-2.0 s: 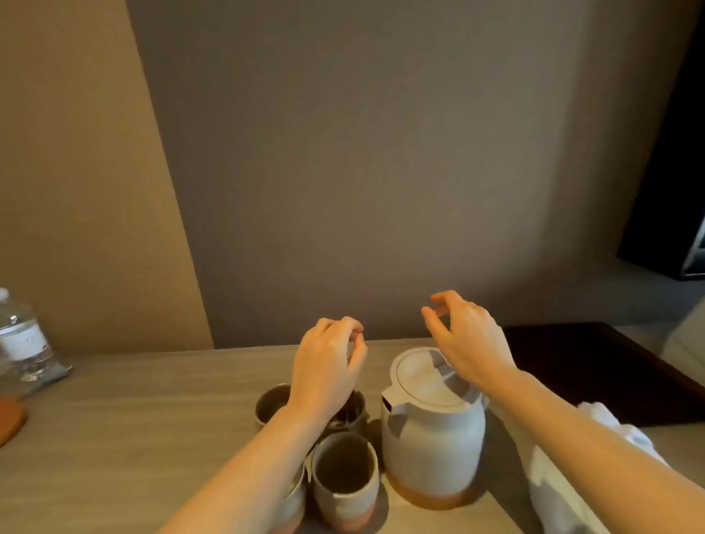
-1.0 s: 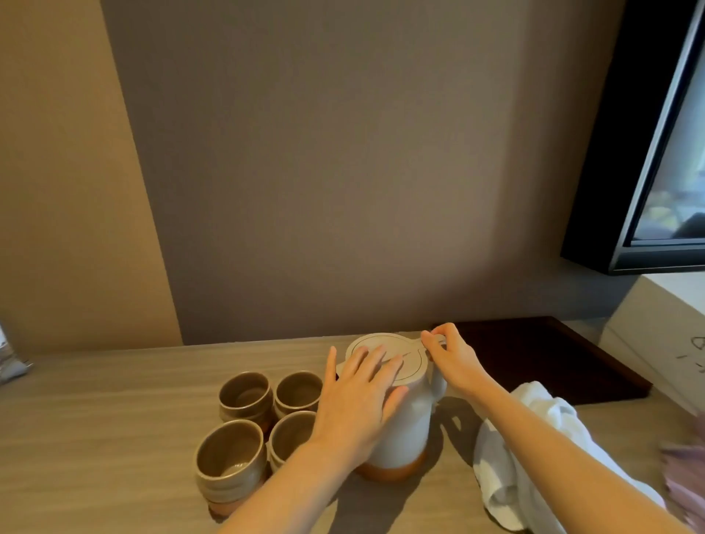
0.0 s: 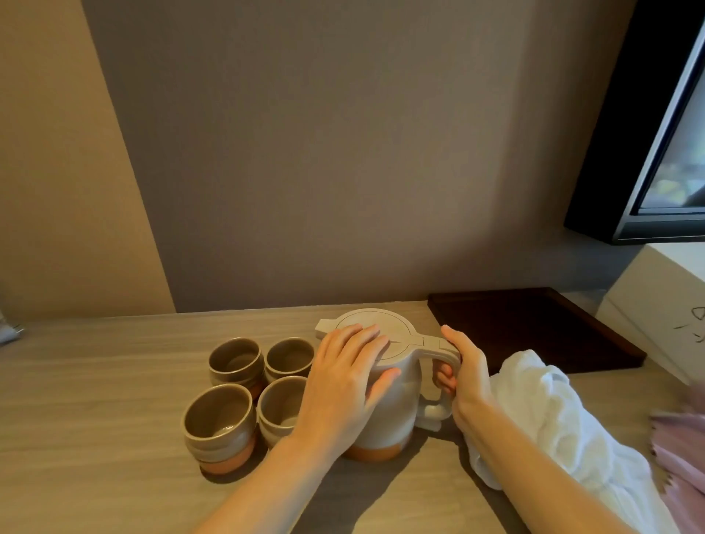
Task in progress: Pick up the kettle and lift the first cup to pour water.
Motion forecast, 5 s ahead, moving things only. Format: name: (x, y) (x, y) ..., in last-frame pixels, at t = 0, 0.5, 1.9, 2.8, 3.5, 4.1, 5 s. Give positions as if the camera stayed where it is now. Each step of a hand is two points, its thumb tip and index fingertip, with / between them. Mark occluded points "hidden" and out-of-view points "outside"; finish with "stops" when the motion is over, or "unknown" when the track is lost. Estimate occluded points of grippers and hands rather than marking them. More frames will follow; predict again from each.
beige kettle with orange base: (378, 388) (385, 371) (402, 391) (402, 390) (386, 414) (389, 423) (402, 428)
ceramic cup with orange base: (284, 412) (284, 412) (295, 421) (278, 384) (256, 390) (257, 384) (265, 391)
left hand: (395, 366)/(387, 338) (390, 346)/(382, 308) (326, 420)/(270, 376) (312, 376)/(246, 317) (301, 404)/(258, 332) (299, 408)/(264, 329) (310, 415)/(273, 338)
right hand: (441, 330)/(435, 362) (458, 302)/(450, 329) (497, 300)/(479, 329) (511, 284)/(488, 318) (474, 276)/(465, 318) (449, 281)/(447, 326) (440, 278)/(441, 317)

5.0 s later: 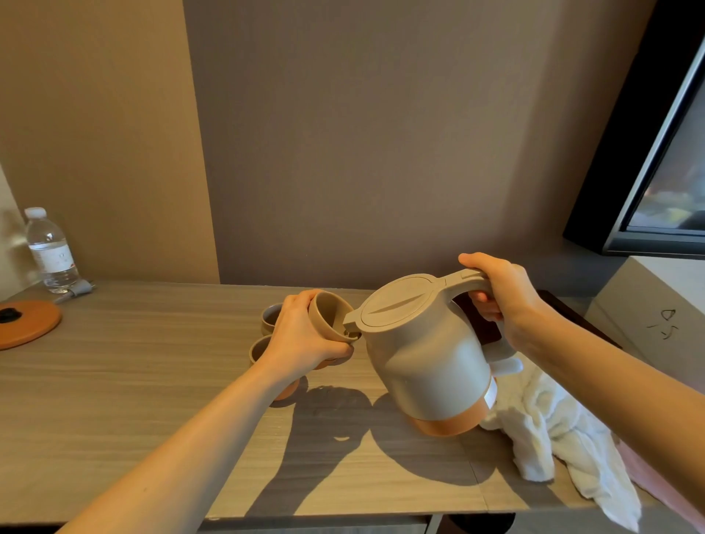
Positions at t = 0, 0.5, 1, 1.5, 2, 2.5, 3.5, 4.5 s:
beige kettle with orange base: (426, 358) (428, 357) (431, 358) (433, 357) (434, 354) stops
ceramic cup with orange base: (327, 327) (330, 334) (334, 338) (337, 341) (339, 342) (342, 343) (345, 346) (354, 348)
left hand: (356, 350)/(329, 294) (360, 353)/(329, 301) (364, 357)/(331, 304) (366, 356)/(331, 306) (368, 356)/(330, 307) (372, 354)/(330, 308) (374, 351)/(333, 310) (381, 352)/(341, 314)

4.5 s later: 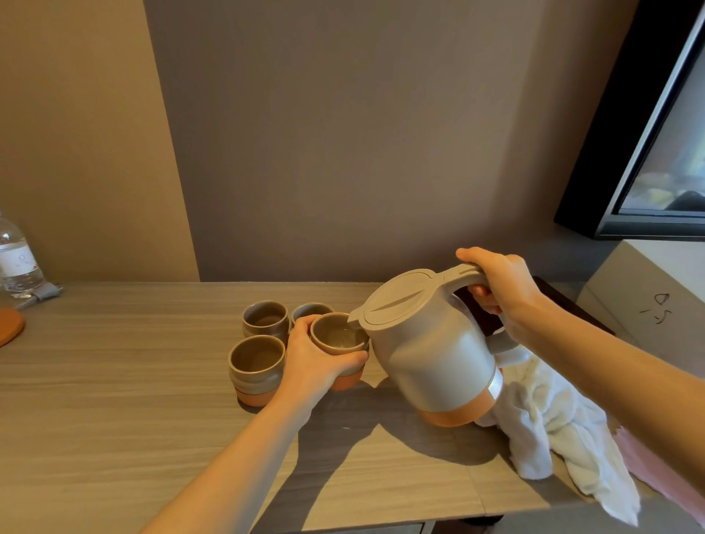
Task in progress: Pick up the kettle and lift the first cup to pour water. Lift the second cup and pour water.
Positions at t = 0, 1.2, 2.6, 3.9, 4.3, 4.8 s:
beige kettle with orange base: (430, 350) (427, 346) (413, 356) (404, 359) (406, 349) (415, 357)
ceramic cup with orange base: (339, 349) (346, 364) (322, 394) stops
ceramic cup with orange base: (258, 371) (258, 371) (264, 367) (252, 358) (284, 339) (305, 331)
left hand: (369, 352)/(326, 313) (364, 376)/(319, 339) (290, 352)/(269, 324) (284, 365)/(236, 332) (316, 352)/(271, 306) (334, 359)/(302, 298)
right hand: (459, 250)/(462, 274) (489, 275)/(478, 289) (481, 273)/(468, 292) (471, 272)/(457, 294) (479, 254)/(467, 283) (476, 250)/(471, 284)

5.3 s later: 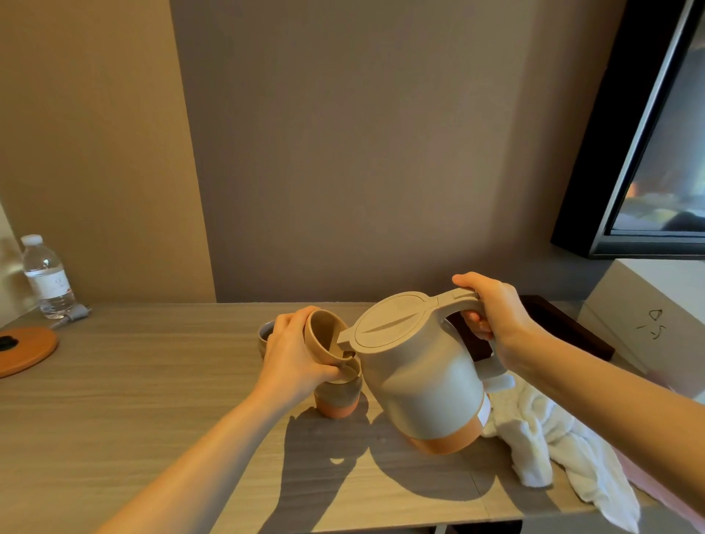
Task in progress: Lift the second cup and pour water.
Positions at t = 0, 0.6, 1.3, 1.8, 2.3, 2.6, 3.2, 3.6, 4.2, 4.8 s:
beige kettle with orange base: (420, 374) (421, 382) (421, 381) (421, 382) (418, 384) (417, 379) (419, 376) (417, 375) (414, 372) (406, 370)
ceramic cup with orange base: (323, 346) (326, 354) (324, 359) (323, 364) (319, 369) (319, 370) (319, 370) (317, 372) (315, 372) (308, 374)
left hand: (349, 372)/(322, 311) (350, 385)/(324, 321) (357, 390)/(325, 326) (361, 393)/(324, 331) (357, 397)/(320, 336) (358, 396)/(320, 338) (361, 394)/(321, 336) (357, 395)/(318, 338) (354, 392)/(312, 336) (347, 391)/(301, 337)
right hand: (454, 275)/(450, 301) (447, 281)/(443, 304) (435, 278)/(441, 305) (430, 281)/(440, 307) (426, 283)/(434, 311) (423, 280)/(434, 306) (422, 273)/(438, 299) (418, 272)/(433, 297) (414, 269)/(429, 295) (407, 266)/(423, 288)

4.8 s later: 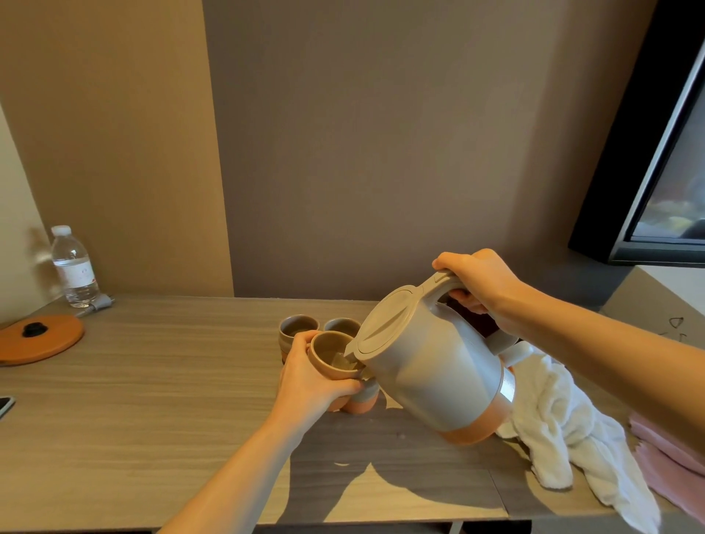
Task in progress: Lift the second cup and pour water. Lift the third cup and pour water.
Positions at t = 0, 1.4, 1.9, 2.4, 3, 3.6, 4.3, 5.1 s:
beige kettle with orange base: (434, 367) (414, 371) (410, 363) (414, 351) (429, 350) (429, 354) (438, 346) (437, 348)
ceramic cup with orange base: (334, 368) (320, 372) (317, 353) (311, 342) (302, 373) (301, 379) stops
left hand: (372, 385)/(326, 332) (356, 382)/(311, 336) (351, 362)/(307, 319) (342, 347)/(299, 311) (329, 378)/(289, 348) (321, 368)/(282, 338) (363, 337)/(337, 308) (365, 340)/(334, 324)
right hand: (436, 265)/(453, 287) (428, 264)/(439, 291) (455, 266)/(452, 291) (468, 262)/(460, 286) (485, 266)/(478, 292) (486, 274)/(479, 299) (492, 278)/(486, 297) (487, 290)/(477, 305)

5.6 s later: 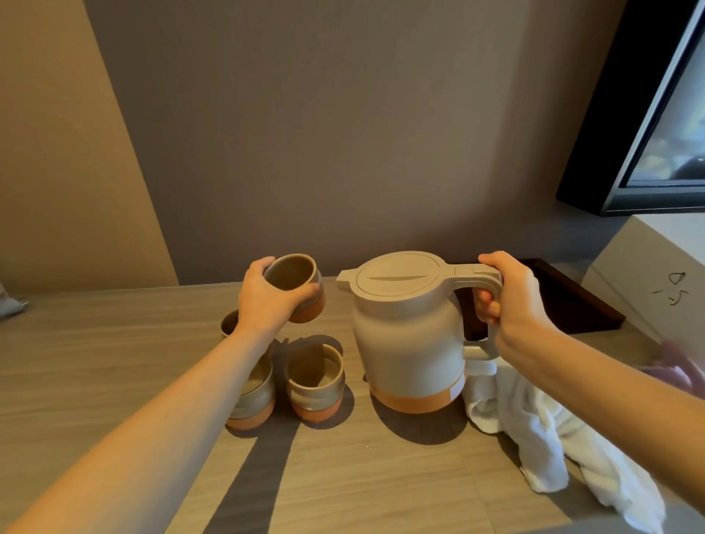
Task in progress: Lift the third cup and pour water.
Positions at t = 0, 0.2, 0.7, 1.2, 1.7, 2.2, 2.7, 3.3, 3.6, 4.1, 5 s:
beige kettle with orange base: (409, 334) (409, 329) (410, 346) (423, 366) (439, 376) (442, 377) (439, 386) (420, 406) (418, 411) (423, 413) (429, 407)
ceramic cup with orange base: (295, 287) (290, 285) (290, 331) (303, 336) (310, 348) (308, 364) (304, 383) (288, 418) (284, 430) (294, 429) (300, 431)
left hand: (318, 282)/(275, 253) (312, 271)/(256, 239) (324, 335)/(275, 275) (336, 359)/(305, 279) (348, 369)/(314, 287) (353, 384)/(315, 316) (350, 401)/(306, 335) (343, 432)/(287, 362) (340, 440)/(285, 371) (341, 435)/(287, 373) (346, 436)/(291, 372)
right hand: (480, 255)/(466, 276) (491, 245)/(477, 265) (500, 233)/(482, 260) (486, 236)/(470, 264) (474, 237)/(472, 272) (456, 240)/(462, 269) (443, 246)/(453, 281) (417, 262)/(437, 297) (406, 266)/(427, 304) (405, 270)/(435, 311) (404, 268)/(429, 309)

